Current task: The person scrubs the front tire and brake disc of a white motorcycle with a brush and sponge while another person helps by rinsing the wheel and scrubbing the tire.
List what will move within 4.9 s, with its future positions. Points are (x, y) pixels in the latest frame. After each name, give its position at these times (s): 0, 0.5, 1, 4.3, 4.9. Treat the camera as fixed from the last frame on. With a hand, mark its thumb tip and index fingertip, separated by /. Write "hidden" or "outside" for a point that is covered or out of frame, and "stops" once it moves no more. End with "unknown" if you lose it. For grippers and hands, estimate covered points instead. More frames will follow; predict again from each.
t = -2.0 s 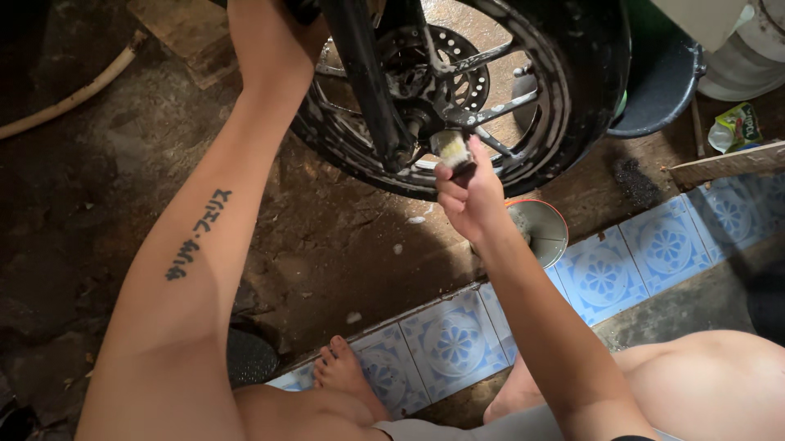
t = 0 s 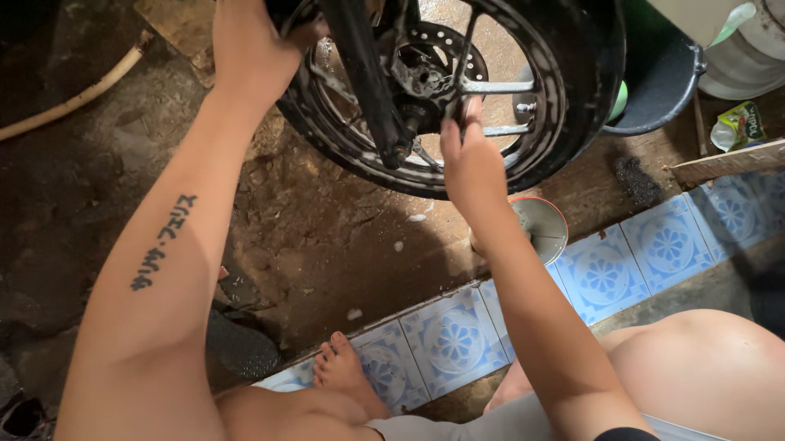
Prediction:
scrub brush with yellow-white bristles: (464, 120) (460, 142) (448, 146) (442, 135) (438, 147)
left hand: (316, 32)/outside (320, 39)/outside (314, 16)/outside (325, 3)/outside unknown
right hand: (444, 116)/(460, 110) (450, 157)/(462, 141) (451, 153)/(458, 156) (443, 131)/(438, 143) (441, 136)/(435, 149)

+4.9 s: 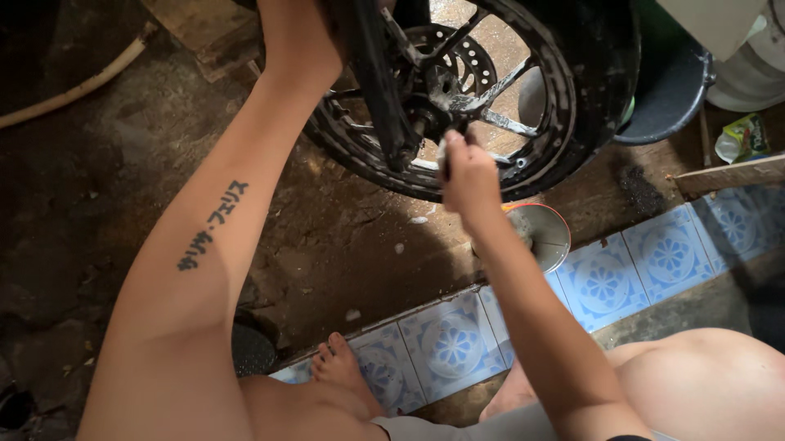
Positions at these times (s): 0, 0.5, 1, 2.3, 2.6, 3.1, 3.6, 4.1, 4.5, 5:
scrub brush with yellow-white bristles: (449, 149) (458, 160) (411, 183) (454, 154) (447, 167) (496, 151) (491, 139) (466, 133) (457, 133) (467, 132)
black motorcycle front wheel: (457, 88) (461, 92) (459, 82) (446, 93) (439, 92) (447, 96) (445, 94) (441, 97) (440, 94) (444, 91)
right hand: (453, 138)/(445, 150) (462, 147)/(451, 165) (432, 158)/(414, 181) (462, 136)/(449, 158) (446, 158)/(449, 168) (491, 165)/(518, 151) (478, 156)/(503, 137) (454, 144)/(475, 125) (446, 137)/(457, 131) (456, 142)/(482, 116)

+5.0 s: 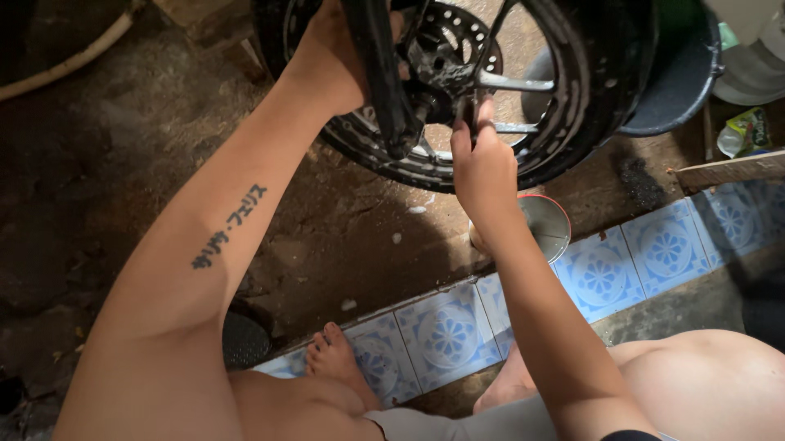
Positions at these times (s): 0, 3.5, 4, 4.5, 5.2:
scrub brush with yellow-white bristles: (472, 115) (506, 121) (483, 133) (479, 147) (482, 146)
right hand: (460, 126)/(488, 98) (488, 131)/(514, 118) (470, 145)/(487, 136) (464, 177)/(487, 140) (481, 164)/(491, 154)

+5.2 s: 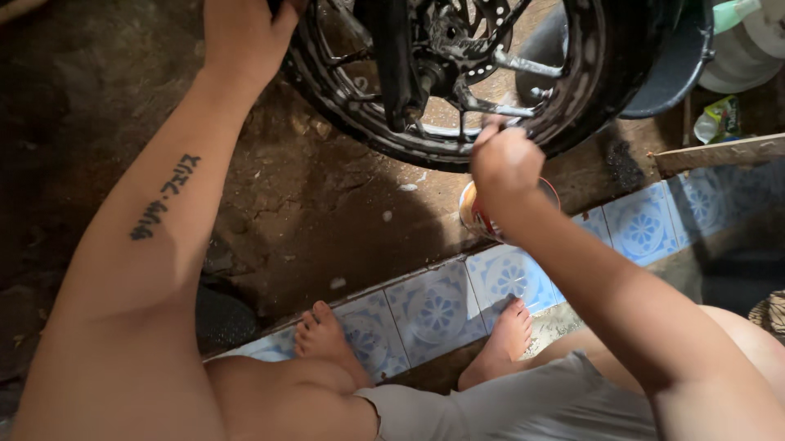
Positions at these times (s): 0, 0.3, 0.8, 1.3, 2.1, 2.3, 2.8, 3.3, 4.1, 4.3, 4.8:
scrub brush with yellow-white bristles: (493, 127) (486, 137) (454, 148) (507, 142) (416, 145) (443, 122) (439, 88) (425, 110) outside (422, 76) (442, 43)
black motorcycle front wheel: (464, 47) (467, 51) (467, 42) (463, 52) (453, 61) (472, 58) stops
left hand: (284, 4)/(281, 1) (290, 4)/outside (296, 13)/outside outside (299, 4)/outside outside (382, 48)/(372, 56) (354, 21)/(379, 24) outside outside outside
right hand: (491, 146)/(501, 136) (480, 152)/(492, 134) (452, 185)/(460, 135) (511, 186)/(508, 133) (409, 164)/(434, 129) (438, 151)/(459, 113) (432, 108)/(459, 76) (407, 134)/(454, 90) (410, 33)/outside (435, 94)/(415, 76) (478, 41)/(435, 67)

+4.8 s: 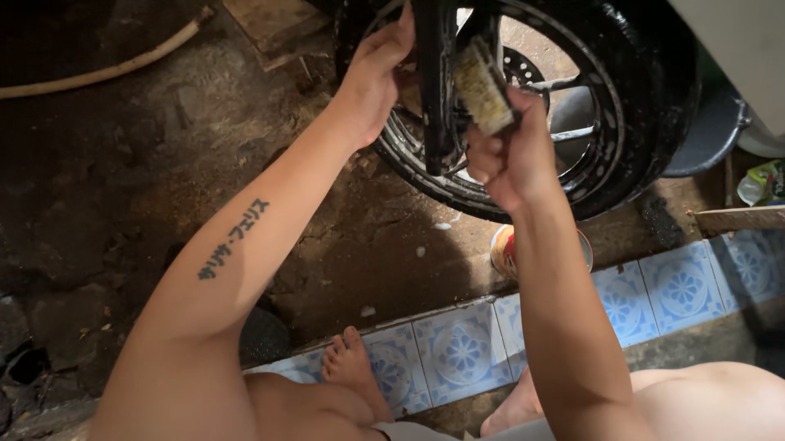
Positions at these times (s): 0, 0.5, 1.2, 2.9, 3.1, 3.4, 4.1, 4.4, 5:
scrub brush with yellow-white bristles: (483, 88) (492, 79) (466, 36) (549, 265) (515, 132) (449, 27) (473, 63) (447, 93) (442, 44)
left hand: (407, 32)/(426, 30) (406, 13)/outside outside unknown
right hand: (516, 87)/(476, 108) (525, 79)/(487, 100) (446, 67)/(512, 10) (571, 282)/(575, 264) (502, 176)/(545, 113) (438, 44)/outside (492, 75)/(477, 80) (431, 127)/(475, 79) (451, 86)/(445, 31)

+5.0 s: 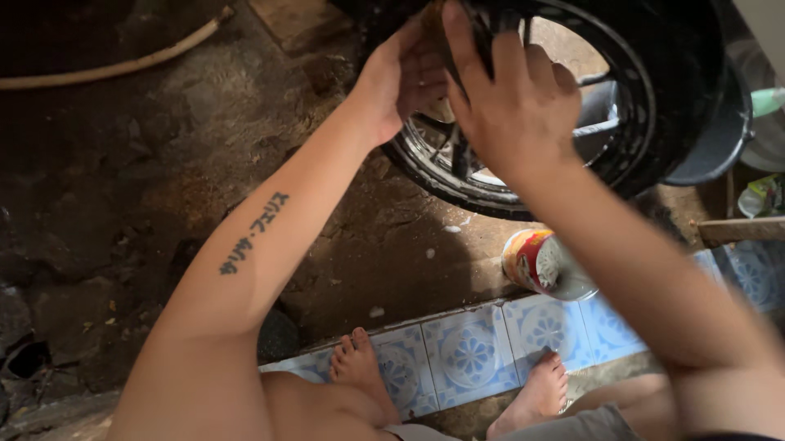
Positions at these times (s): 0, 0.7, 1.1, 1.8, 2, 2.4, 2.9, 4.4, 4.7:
scrub brush with yellow-white bristles: (456, 43) (481, 153) (482, 176) (459, 144) (463, 128) (463, 142) (449, 150) (426, 189) (434, 188)
left hand: (416, 27)/(455, 37) (420, 24)/(450, 48) (388, 13)/(416, 31) (413, 81)/(441, 92) (409, 66)/(444, 76) (428, 58)/(446, 55) (455, 100)/(442, 92) (395, 142)/(418, 160) (413, 148)/(421, 160)
right hand: (465, 85)/(460, 30) (497, 143)/(467, 140) (507, 158)/(467, 183) (452, 164)/(482, 126) (458, 149)/(482, 117) (455, 156)/(482, 119) (440, 179)/(474, 142) (443, 187)/(421, 188) (451, 183)/(427, 191)

